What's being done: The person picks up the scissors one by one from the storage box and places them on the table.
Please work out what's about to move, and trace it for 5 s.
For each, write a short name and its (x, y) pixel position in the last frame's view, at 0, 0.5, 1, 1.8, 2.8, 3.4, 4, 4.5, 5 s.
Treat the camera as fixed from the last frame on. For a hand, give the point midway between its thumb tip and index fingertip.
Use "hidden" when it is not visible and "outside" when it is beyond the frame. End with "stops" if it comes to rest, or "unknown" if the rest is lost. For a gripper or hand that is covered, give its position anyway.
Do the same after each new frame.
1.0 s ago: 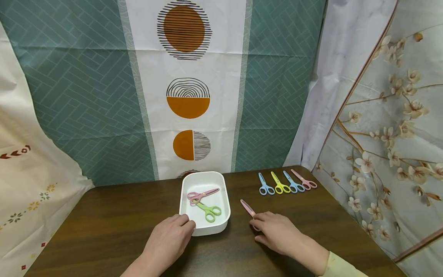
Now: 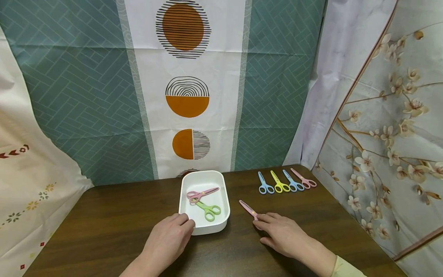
pink scissors: (254, 214) (259, 214) (272, 214) (298, 212) (326, 209) (330, 205) stops
right hand: (255, 233) (259, 234) (270, 233) (293, 230) (320, 224) (323, 220) (323, 218) (323, 218) (323, 214)

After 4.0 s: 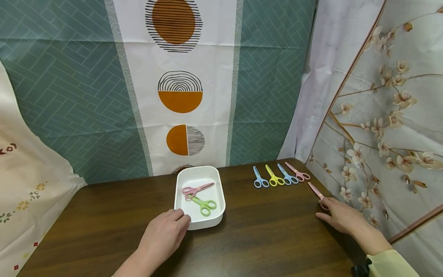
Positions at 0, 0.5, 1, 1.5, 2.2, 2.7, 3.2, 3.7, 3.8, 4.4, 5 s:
right hand: (316, 210) (316, 210) (316, 206) (302, 202) (271, 199) (254, 196) (235, 191) (220, 193) (218, 194) (206, 203) (203, 210)

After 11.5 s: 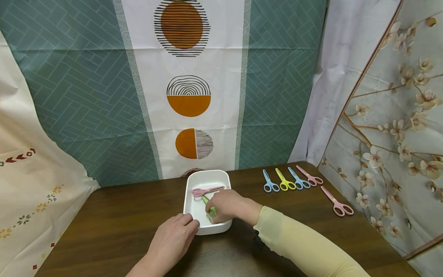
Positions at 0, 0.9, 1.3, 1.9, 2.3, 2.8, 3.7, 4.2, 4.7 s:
green scissors: (209, 206) (213, 195) (218, 189) (239, 186) (252, 191) (255, 206) (256, 210) stops
right hand: (210, 219) (211, 208) (216, 203) (235, 201) (247, 206) (252, 220) (254, 224) stops

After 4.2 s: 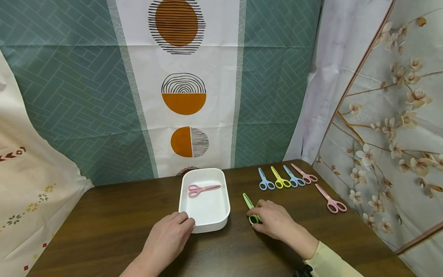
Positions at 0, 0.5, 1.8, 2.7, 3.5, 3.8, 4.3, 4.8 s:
green scissors: (252, 209) (252, 209) (253, 209) (255, 210) (266, 210) (272, 210) (282, 209) (293, 209)
right hand: (249, 222) (250, 221) (248, 230) (250, 231) (261, 230) (266, 230) (276, 229) (286, 227)

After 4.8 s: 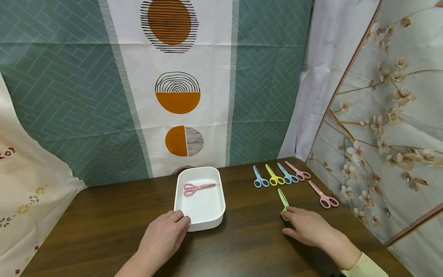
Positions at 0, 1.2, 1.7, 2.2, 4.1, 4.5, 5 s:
green scissors: (287, 205) (305, 201) (306, 200) stops
right hand: (280, 224) (300, 217) (303, 216) (307, 215) unknown

